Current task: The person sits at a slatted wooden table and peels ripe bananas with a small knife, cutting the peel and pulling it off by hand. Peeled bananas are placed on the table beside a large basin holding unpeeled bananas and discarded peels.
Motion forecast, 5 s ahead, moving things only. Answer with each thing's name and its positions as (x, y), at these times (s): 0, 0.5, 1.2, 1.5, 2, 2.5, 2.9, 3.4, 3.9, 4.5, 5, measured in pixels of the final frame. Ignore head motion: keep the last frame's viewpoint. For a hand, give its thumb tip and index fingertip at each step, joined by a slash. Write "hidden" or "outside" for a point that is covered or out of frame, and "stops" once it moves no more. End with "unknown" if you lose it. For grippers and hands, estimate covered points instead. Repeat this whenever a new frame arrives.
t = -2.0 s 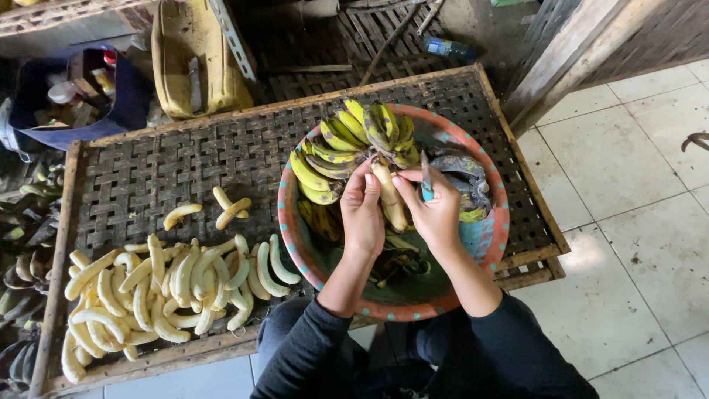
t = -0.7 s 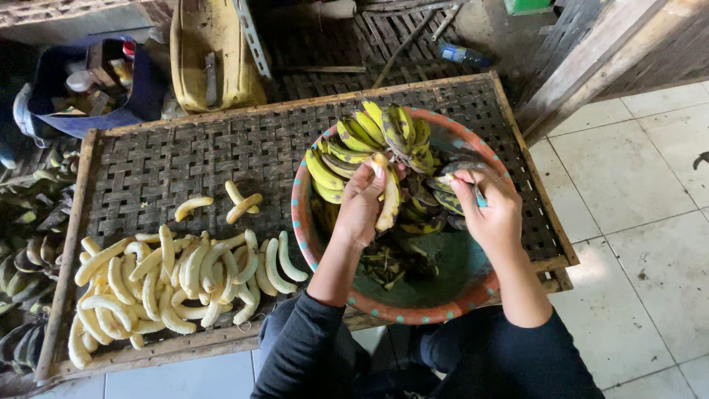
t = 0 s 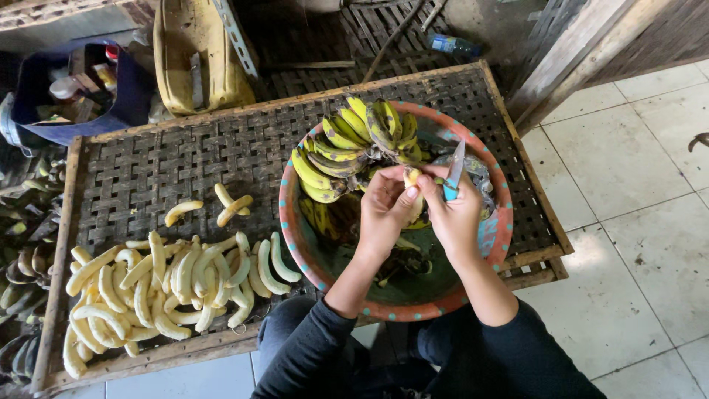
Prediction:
small knife with teal handle: (454, 174) (443, 170) (412, 190) (426, 176) (432, 170) (510, 156) (500, 164) (429, 175) (469, 157) (483, 193) (456, 190)
slender pale banana: (412, 188) (398, 185) (367, 182) (376, 178) (397, 181) (377, 173) (327, 175) (243, 183) (265, 200) stops
long yellow banana: hidden hidden hidden hidden hidden hidden hidden hidden (449, 168) (445, 189) (436, 193)
bunch of blackened bananas: (474, 180) (474, 180) (474, 180) (474, 180) (474, 180) (474, 180) (474, 180) (467, 184) (451, 193) (465, 179) (465, 179)
left hand: (415, 188)/(409, 170) (390, 174)/(376, 156) (349, 172)/(345, 163) (385, 170)/(372, 156) (402, 178)/(395, 164) (394, 176)/(382, 161) (320, 160)/(327, 153) (212, 171)/(220, 168) (291, 162)/(295, 145) (447, 208)/(431, 168) (442, 207)/(435, 183)
right hand: (421, 177)/(423, 171) (407, 179)/(415, 166) (389, 188)/(396, 181) (404, 177)/(411, 173) (413, 172)/(423, 169) (481, 159)/(475, 174) (479, 182)/(495, 179) (419, 186)/(426, 165) (450, 157)/(469, 150) (445, 194)/(453, 175) (445, 200)/(451, 171)

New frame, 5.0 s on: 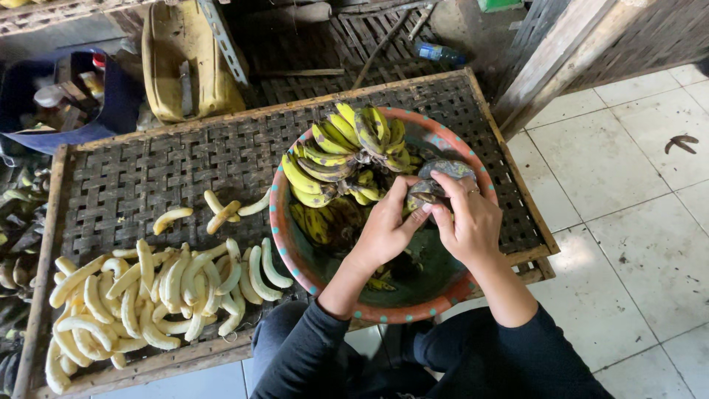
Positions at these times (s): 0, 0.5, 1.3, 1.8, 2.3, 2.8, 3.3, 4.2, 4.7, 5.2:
small knife with teal handle: (443, 191) (415, 189) (438, 195) (432, 207) (415, 191) (408, 188) (436, 185) (463, 215) (506, 172) (537, 169)
long yellow banana: (423, 195) (409, 191) (385, 177) (321, 175) (376, 185) (371, 182) (388, 178) (217, 212) stops
blotchy yellow banana: hidden hidden hidden hidden hidden hidden hidden (446, 194) (483, 174) (518, 149)
left hand: (429, 208)/(422, 185) (419, 207)/(410, 179) (384, 189)/(385, 167) (300, 163)/(298, 155) (375, 178)/(373, 161) (371, 176)/(367, 154) (399, 182)/(381, 160) (243, 167)/(212, 164) (299, 167)/(292, 154) (414, 193)/(412, 180)
right hand: (432, 201)/(437, 173) (418, 192)/(431, 170) (438, 165)/(421, 188) (429, 215)/(427, 214) (398, 182)/(402, 177) (393, 179)/(398, 175) (420, 169)/(418, 173) (425, 204)/(430, 182) (482, 163)/(494, 159) (514, 144)/(543, 146)

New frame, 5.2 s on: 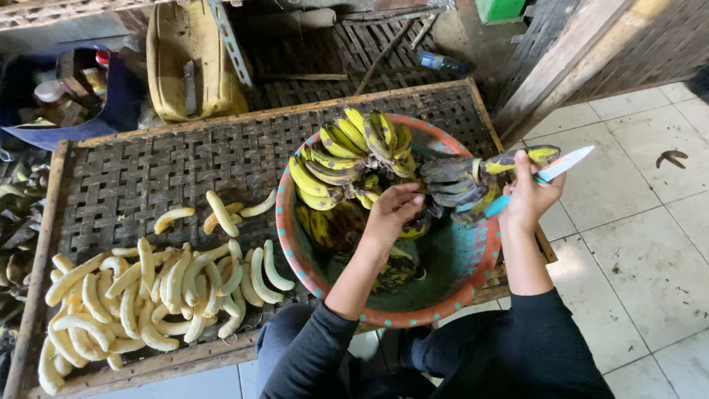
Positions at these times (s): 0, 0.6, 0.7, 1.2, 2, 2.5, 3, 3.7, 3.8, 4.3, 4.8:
small knife with teal handle: (539, 180) (459, 190) (466, 188) (450, 185) (455, 211) (398, 217) (385, 211) (428, 196) (428, 194) (435, 183) (455, 196)
blotchy yellow banana: (521, 160) (440, 177) (440, 175) (443, 183) (372, 201) (364, 184) (368, 179) (391, 190) (394, 188) (396, 189) (373, 187)
left hand: (418, 200)/(416, 187) (433, 206)/(419, 177) (430, 205)/(420, 175) (431, 212)/(425, 179) (384, 199)/(370, 180) (352, 179)/(361, 169) (364, 175)/(367, 151) (386, 183)/(394, 176) (390, 186)/(399, 178) (393, 180)/(388, 168) (369, 177)/(362, 157)
right hand: (518, 154)/(545, 157) (433, 192)/(448, 177) (457, 182)/(466, 156) (456, 187)/(461, 165) (450, 181)/(445, 205) (407, 223)/(403, 194) (399, 218)/(394, 201) (412, 201)/(416, 193) (403, 202)/(410, 194) (418, 181)/(415, 189) (456, 161)/(435, 154)

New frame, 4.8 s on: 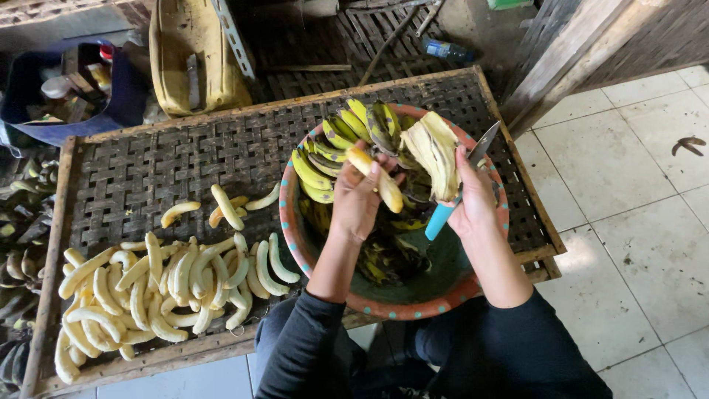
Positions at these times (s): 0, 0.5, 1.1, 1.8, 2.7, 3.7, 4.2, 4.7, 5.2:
small knife with teal handle: (460, 186) (496, 181) (491, 179) (477, 174) (400, 213) (381, 215) (450, 182) (472, 193) (472, 185)
blotchy yellow banana: (376, 178) (311, 181) (241, 184) stops
bruised deep yellow banana: hidden hidden (449, 200) (422, 219) (389, 190) (372, 181) (407, 181) (427, 185) (430, 189)
bunch of blackened bananas: (462, 181) (460, 182) (457, 178) (457, 184) (451, 194) stops
left hand: (372, 168)/(365, 148) (247, 165)/(219, 166) (454, 222)/(441, 182) (417, 187)/(425, 200) (374, 166)/(382, 173) (347, 170)/(372, 162) (401, 165)/(413, 157) (438, 193)/(434, 167) (439, 199)/(430, 173)
right hand: (460, 151)/(439, 144) (473, 191)/(503, 187) (462, 182)/(468, 184) (459, 173)/(481, 170) (412, 217)/(413, 204) (395, 220)/(388, 200) (456, 186)/(450, 175) (442, 183)/(446, 170) (446, 175)/(442, 175)

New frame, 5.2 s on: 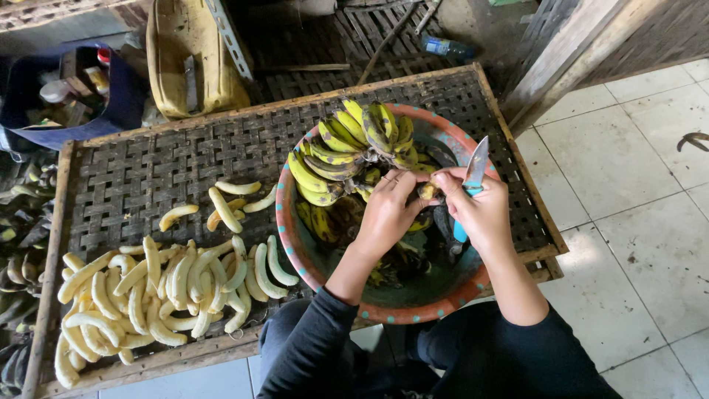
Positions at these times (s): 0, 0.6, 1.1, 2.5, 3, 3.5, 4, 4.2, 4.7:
small knife with teal handle: (471, 186) (413, 205) (380, 203) (432, 175) (437, 184) (417, 174) (417, 165) (418, 184) (428, 177)
bruised deep yellow banana: (428, 191) (371, 176) (365, 178) (414, 172) (382, 161) (384, 164) (386, 167) (386, 169) (394, 175)
left hand: (436, 201)/(428, 174) (357, 158)/(359, 157) (345, 163)/(357, 152) (420, 185)/(415, 161) (384, 165)/(382, 144) (377, 163)/(373, 147) (374, 163)/(374, 148) (371, 161)/(374, 152) (411, 168)/(389, 154)
right hand: (444, 176)/(439, 177) (405, 210)/(408, 180) (396, 209)/(383, 190) (445, 187)/(437, 166) (446, 174)/(434, 160) (423, 184)/(416, 167) (419, 174)/(412, 163) (407, 182)/(416, 175) (417, 173)/(421, 172)

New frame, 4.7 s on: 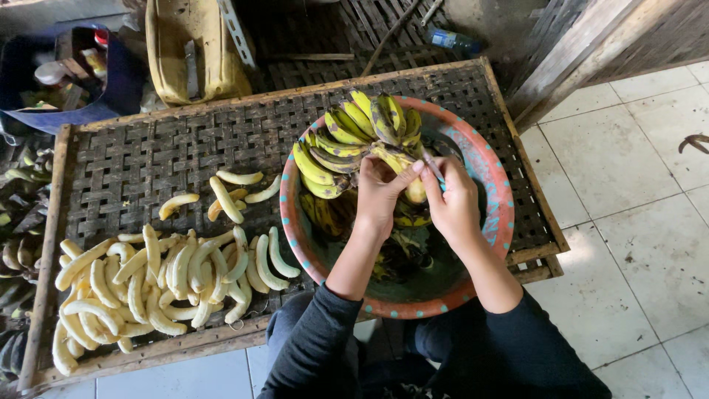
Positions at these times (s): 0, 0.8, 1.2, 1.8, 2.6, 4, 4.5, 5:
small knife with teal handle: (435, 172) (459, 179) (461, 198) (455, 184) (520, 189) (430, 152) (477, 196) (451, 209)
bruised deep yellow banana: (403, 170) (422, 174) (288, 145) (160, 161) stops
blackened banana: hidden hidden hidden (456, 208) (483, 173) (425, 180) (441, 195) (355, 150)
left hand: (418, 162)/(395, 148) (421, 179)/(410, 146) (301, 158)/(276, 130) (354, 166)/(332, 144) (414, 190)/(414, 173) (408, 180)/(419, 154) (425, 201)/(445, 180) (361, 161)/(349, 128)
right hand: (424, 168)/(428, 167) (454, 154)/(439, 160) (440, 203)/(437, 210) (454, 208)/(466, 184) (477, 177)/(500, 158) (442, 161)/(447, 160) (480, 165)/(464, 176) (444, 181)/(441, 209)

